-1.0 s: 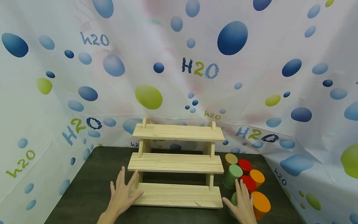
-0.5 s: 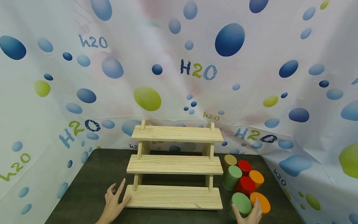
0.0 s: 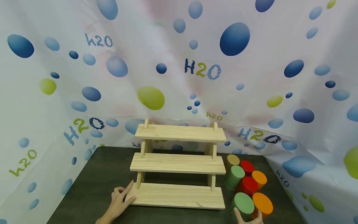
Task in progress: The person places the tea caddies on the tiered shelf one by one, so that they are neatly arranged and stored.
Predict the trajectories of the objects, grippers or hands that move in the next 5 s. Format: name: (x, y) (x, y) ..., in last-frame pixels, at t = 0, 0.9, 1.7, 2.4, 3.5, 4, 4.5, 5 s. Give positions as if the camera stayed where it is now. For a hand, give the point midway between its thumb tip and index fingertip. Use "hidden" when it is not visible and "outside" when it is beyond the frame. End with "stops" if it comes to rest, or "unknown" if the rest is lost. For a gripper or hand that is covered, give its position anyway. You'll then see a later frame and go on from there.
short wide green tea caddy: (242, 206) (242, 206) (246, 208) (240, 195) (195, 184) (184, 182) (171, 183) (159, 184)
right hand: (251, 209) (246, 207) (251, 209) (243, 196) (196, 183) (185, 181) (172, 181) (159, 182)

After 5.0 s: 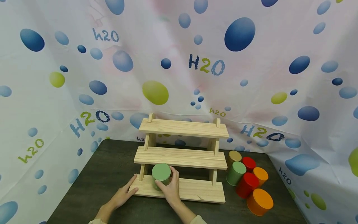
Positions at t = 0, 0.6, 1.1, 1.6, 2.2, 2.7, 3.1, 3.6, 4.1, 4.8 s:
short wide green tea caddy: (161, 176) (154, 178) (151, 178) stops
right hand: (162, 174) (154, 175) (151, 176) (150, 177) (160, 176) (169, 178) (178, 180) (191, 182) (206, 184) (230, 192)

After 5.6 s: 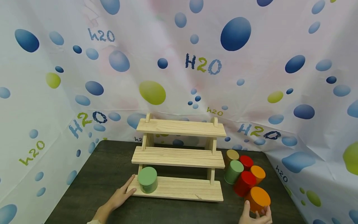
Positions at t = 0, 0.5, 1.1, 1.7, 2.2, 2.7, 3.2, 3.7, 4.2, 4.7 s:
short wide orange tea caddy: (257, 200) (257, 200) (258, 199) (258, 199) (257, 201) (252, 199) (236, 192) (217, 186) (198, 181) (185, 179)
right hand: (259, 205) (266, 203) (264, 203) (264, 201) (263, 204) (257, 199) (241, 192) (221, 185) (201, 180) (186, 178)

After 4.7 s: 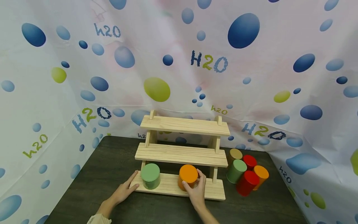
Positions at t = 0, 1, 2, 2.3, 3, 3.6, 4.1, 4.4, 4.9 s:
short wide orange tea caddy: (188, 177) (175, 177) stops
right hand: (189, 176) (176, 176) (178, 177) (187, 179) (212, 181) (237, 183) (248, 186) (252, 185) (251, 181)

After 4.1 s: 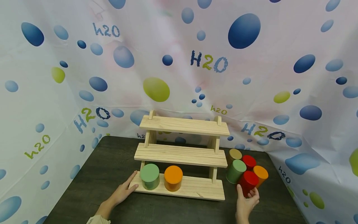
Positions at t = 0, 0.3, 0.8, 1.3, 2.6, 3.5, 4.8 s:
tall red tea caddy: (247, 184) (247, 184) (248, 183) (248, 183) (235, 167) (220, 153) (173, 142)
right hand: (247, 186) (251, 185) (251, 181) (251, 182) (238, 164) (222, 148) (174, 136)

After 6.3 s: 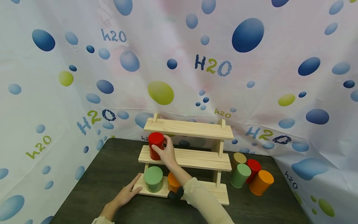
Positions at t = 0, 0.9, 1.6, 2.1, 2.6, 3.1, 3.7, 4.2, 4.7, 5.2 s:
right hand: (157, 141) (173, 148) (190, 156) (206, 159) (225, 164) (243, 171) (245, 172) (245, 171) (246, 173) (249, 176)

